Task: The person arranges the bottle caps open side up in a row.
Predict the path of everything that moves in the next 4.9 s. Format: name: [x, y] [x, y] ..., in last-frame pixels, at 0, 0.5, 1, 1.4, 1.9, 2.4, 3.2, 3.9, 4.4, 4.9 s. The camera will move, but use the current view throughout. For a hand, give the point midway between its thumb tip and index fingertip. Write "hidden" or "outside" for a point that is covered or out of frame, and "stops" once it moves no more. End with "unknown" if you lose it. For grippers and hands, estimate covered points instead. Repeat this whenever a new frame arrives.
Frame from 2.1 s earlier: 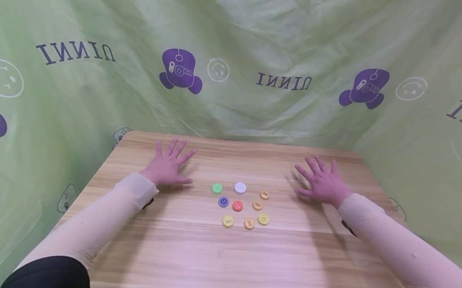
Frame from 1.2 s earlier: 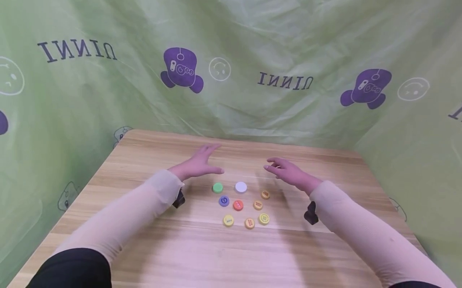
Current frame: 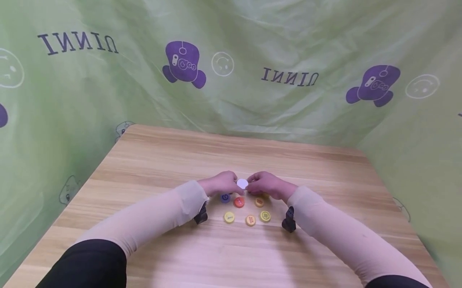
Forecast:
white bottle cap: [243, 184] [242, 182] [243, 180] [242, 178] [241, 161] [239, 159] [226, 153] [219, 151] [217, 153] [215, 154]
left hand: [241, 193] [242, 193] [245, 190] [243, 187] [240, 163] [234, 157] [221, 148] [215, 146] [212, 144] [211, 145]
right hand: [247, 188] [243, 188] [245, 186] [244, 182] [243, 163] [242, 155] [230, 150] [223, 150] [221, 150] [219, 152]

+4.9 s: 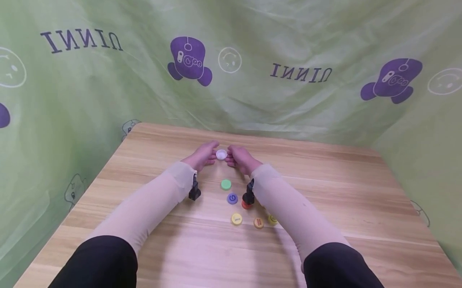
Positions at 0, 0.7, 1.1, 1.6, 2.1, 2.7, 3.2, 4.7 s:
green bottle cap: [226, 184] [226, 184] [226, 184] [226, 184] [227, 186] [227, 184] [227, 172] [234, 147]
left hand: [218, 144] [215, 152] [219, 163] [222, 176] [223, 186] [223, 184] [225, 173] [229, 143]
right hand: [226, 152] [230, 156] [230, 168] [231, 178] [230, 186] [230, 187] [229, 176] [238, 145]

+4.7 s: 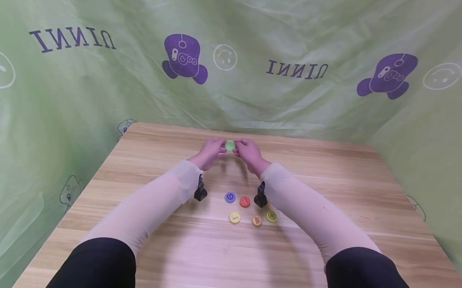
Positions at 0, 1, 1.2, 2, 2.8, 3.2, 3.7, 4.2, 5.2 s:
green bottle cap: [230, 146] [232, 155] [232, 155] [227, 156] stops
blue bottle cap: [230, 198] [230, 198] [230, 198] [230, 198] [230, 198] [230, 196] [229, 190] [228, 178] [237, 154]
left hand: [226, 142] [231, 145] [230, 146] [219, 146] [226, 192] [225, 196] [224, 188] [225, 177] [233, 149]
right hand: [234, 143] [237, 154] [236, 154] [231, 156] [233, 190] [233, 196] [231, 194] [230, 182] [243, 148]

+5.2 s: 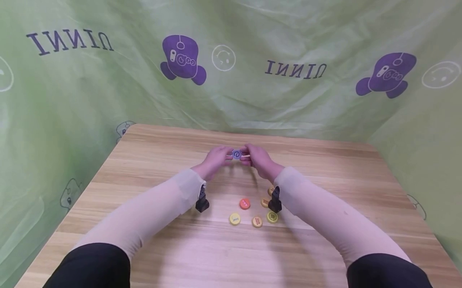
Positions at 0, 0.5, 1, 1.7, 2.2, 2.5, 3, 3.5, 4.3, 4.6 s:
red bottle cap: [245, 203] [245, 203] [245, 203] [245, 203] [245, 203] [245, 203] [245, 203] [245, 203] [241, 198] [241, 194]
left hand: [232, 149] [236, 148] [238, 148] [226, 163] [229, 161] [231, 163] [232, 181] [237, 202] [238, 198] [239, 196]
right hand: [242, 149] [244, 149] [244, 152] [241, 154] [241, 153] [241, 154] [242, 177] [248, 198] [243, 199] [244, 199]

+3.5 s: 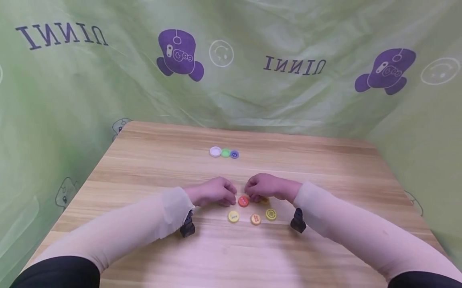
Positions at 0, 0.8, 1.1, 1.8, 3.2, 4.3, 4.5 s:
red bottle cap: [243, 201] [240, 196] [240, 192] [237, 166] [249, 153] [246, 157] [244, 155]
left hand: [236, 200] [237, 196] [237, 194] [232, 163] [245, 147] [234, 156] [238, 156]
right hand: [246, 195] [242, 197] [242, 197] [240, 168] [252, 151] [250, 154] [248, 153]

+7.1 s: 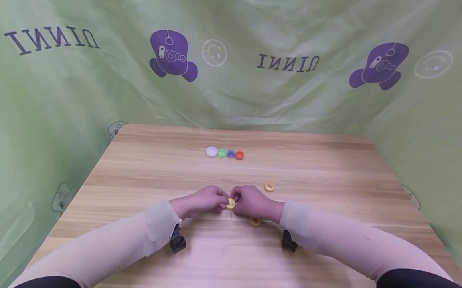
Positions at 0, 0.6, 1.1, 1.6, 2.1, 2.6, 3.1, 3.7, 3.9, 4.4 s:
pale yellow bottle cap: [230, 204] [229, 174] [233, 162] [238, 156] [244, 152] [250, 152] [255, 156] [254, 157] [252, 157] [248, 155]
left hand: [228, 203] [226, 175] [231, 162] [234, 152] [240, 146] [246, 145] [253, 149] [252, 154] [246, 162] [244, 165]
right hand: [233, 208] [231, 178] [235, 164] [243, 152] [251, 147] [256, 148] [259, 152] [258, 153] [256, 153] [253, 154]

